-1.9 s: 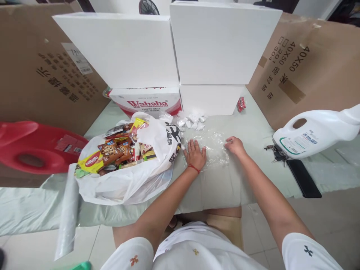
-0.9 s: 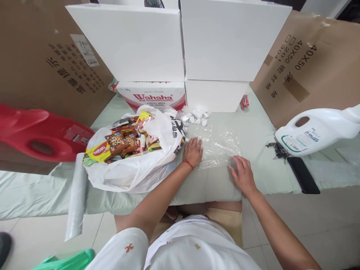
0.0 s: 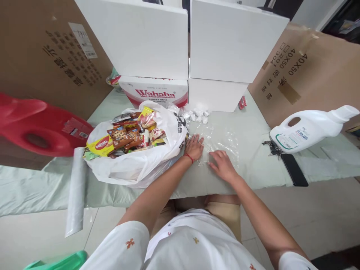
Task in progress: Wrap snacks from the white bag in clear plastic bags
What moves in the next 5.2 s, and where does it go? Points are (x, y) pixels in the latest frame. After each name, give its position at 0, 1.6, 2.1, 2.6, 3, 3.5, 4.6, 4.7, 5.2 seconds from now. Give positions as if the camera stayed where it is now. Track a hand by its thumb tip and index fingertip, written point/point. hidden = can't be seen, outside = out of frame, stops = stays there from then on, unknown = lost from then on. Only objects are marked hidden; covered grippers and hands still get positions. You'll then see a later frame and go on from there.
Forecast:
clear plastic wrap sheet: (219, 148) hidden hidden hidden (211, 148) (216, 147) (225, 145) (226, 144) (222, 142)
brown snack packet: (125, 137) (125, 137) (128, 135) (180, 118) (216, 140) (215, 149) stops
right hand: (211, 162)/(209, 156) (178, 114)/(182, 115) (119, 140)/(130, 132) (167, 124)/(176, 116) (211, 135)/(216, 137) (199, 156)/(205, 150) (242, 155)/(240, 158) (242, 153)/(240, 155) (244, 151)/(242, 153)

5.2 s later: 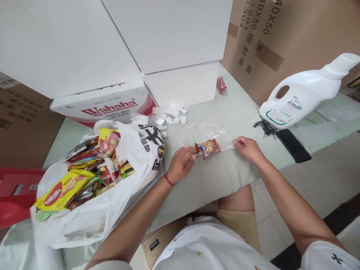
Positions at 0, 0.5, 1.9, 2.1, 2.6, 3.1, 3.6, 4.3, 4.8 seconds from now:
clear plastic wrap sheet: (208, 141) (199, 141) (202, 148) (202, 149) (198, 152) (199, 152) (201, 146) (200, 144) (196, 144)
brown snack packet: (207, 148) (203, 148) (202, 149) (201, 149) (201, 150) (199, 150) (202, 148) (202, 145) (197, 145)
left hand: (194, 158)/(197, 159) (181, 146)/(179, 151) (192, 152)/(198, 148) (188, 150)/(184, 136) (172, 152)/(173, 152) (183, 162)/(180, 167) (200, 155)/(204, 146) (201, 154)/(207, 152) (193, 142)/(191, 139)
right hand: (235, 143)/(234, 145) (208, 145)/(202, 145) (207, 154)/(204, 153) (207, 155)/(204, 153) (208, 154)/(203, 154) (206, 154)/(196, 153) (206, 151)/(199, 149) (202, 136)/(204, 138) (197, 146)/(197, 130)

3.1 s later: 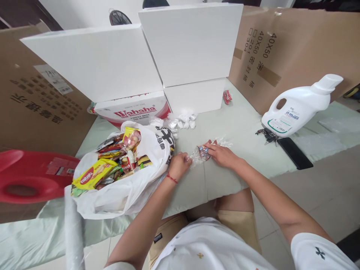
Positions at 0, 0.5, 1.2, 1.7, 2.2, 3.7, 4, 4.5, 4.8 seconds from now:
clear plastic wrap sheet: (205, 152) (206, 148) (205, 146) (203, 146) (200, 147) (238, 89) (232, 91) stops
brown snack packet: (205, 151) (207, 150) (207, 147) (203, 147) (200, 147) (237, 89) (232, 91) stops
clear plastic wrap sheet: hidden hidden hidden hidden hidden hidden (187, 114) (186, 132) (188, 180)
left hand: (191, 160)/(188, 163) (205, 155)/(209, 147) (207, 154)/(212, 153) (200, 143)/(198, 141) (194, 141)/(196, 139) (156, 205)/(161, 207) (153, 217)/(157, 223) (149, 211)/(159, 219) (183, 178)/(190, 176)
right hand: (211, 154)/(202, 153) (211, 151)/(205, 150) (208, 139)/(210, 140) (203, 146)/(204, 133) (205, 151)/(195, 144) (239, 89)/(236, 98) (184, 116)/(184, 113) (182, 129)/(188, 130) (183, 176)/(190, 174)

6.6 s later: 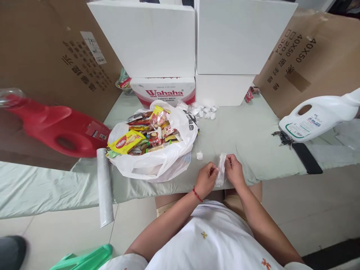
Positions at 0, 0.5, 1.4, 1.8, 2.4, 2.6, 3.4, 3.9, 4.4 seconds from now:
clear plastic wrap sheet: (221, 170) (223, 166) (222, 171) (221, 153) (224, 164) (226, 164) (224, 154) (225, 157) (229, 149)
left hand: (220, 168)/(217, 173) (224, 164)/(220, 163) (213, 159)/(212, 163) (212, 155)/(209, 160) (211, 155)/(207, 160) (208, 154)/(203, 158) (194, 154)/(197, 160) (226, 164)/(228, 171) (233, 170)/(230, 181)
right hand: (227, 158)/(225, 160) (228, 156)/(227, 158) (235, 160)/(233, 162) (249, 157)/(232, 155) (241, 157)/(242, 160) (249, 155)/(250, 159) (252, 153)/(252, 157) (246, 153)/(244, 157) (238, 124)/(239, 126)

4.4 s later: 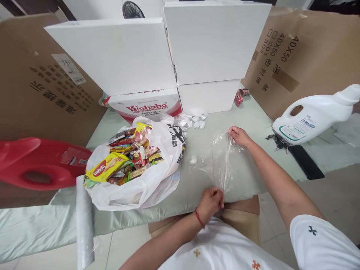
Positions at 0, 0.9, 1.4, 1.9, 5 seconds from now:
clear plastic wrap sheet: (220, 161) (237, 145) (232, 143) (226, 147) hidden
red and white snack packet: (139, 157) (139, 157) (139, 157) (139, 157) (174, 159)
left hand: (225, 187)/(223, 199) (223, 153)/(224, 152) (217, 137)/(215, 140) (217, 137)/(217, 137) unknown
right hand: (227, 132)/(230, 135) (252, 116)/(249, 117) (224, 158)/(221, 160) (205, 164)/(202, 166) (159, 169)/(163, 162)

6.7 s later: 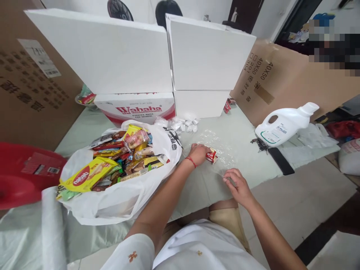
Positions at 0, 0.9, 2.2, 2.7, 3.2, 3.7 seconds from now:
clear plastic wrap sheet: (217, 152) (222, 150) (219, 157) (227, 168) (224, 167) (222, 167)
red and white snack packet: (210, 156) (210, 156) (211, 162) (220, 164) (218, 166) (218, 168)
left hand: (205, 154)/(212, 151) (213, 151)/(212, 153) (207, 154)/(206, 156) (217, 159)/(222, 151) (219, 163)/(224, 161) (226, 176)/(224, 158)
right hand: (226, 178)/(224, 179) (234, 152)/(235, 154) (218, 165)/(217, 169) (228, 161)/(220, 156) (228, 172)/(227, 161) (230, 156)/(230, 150)

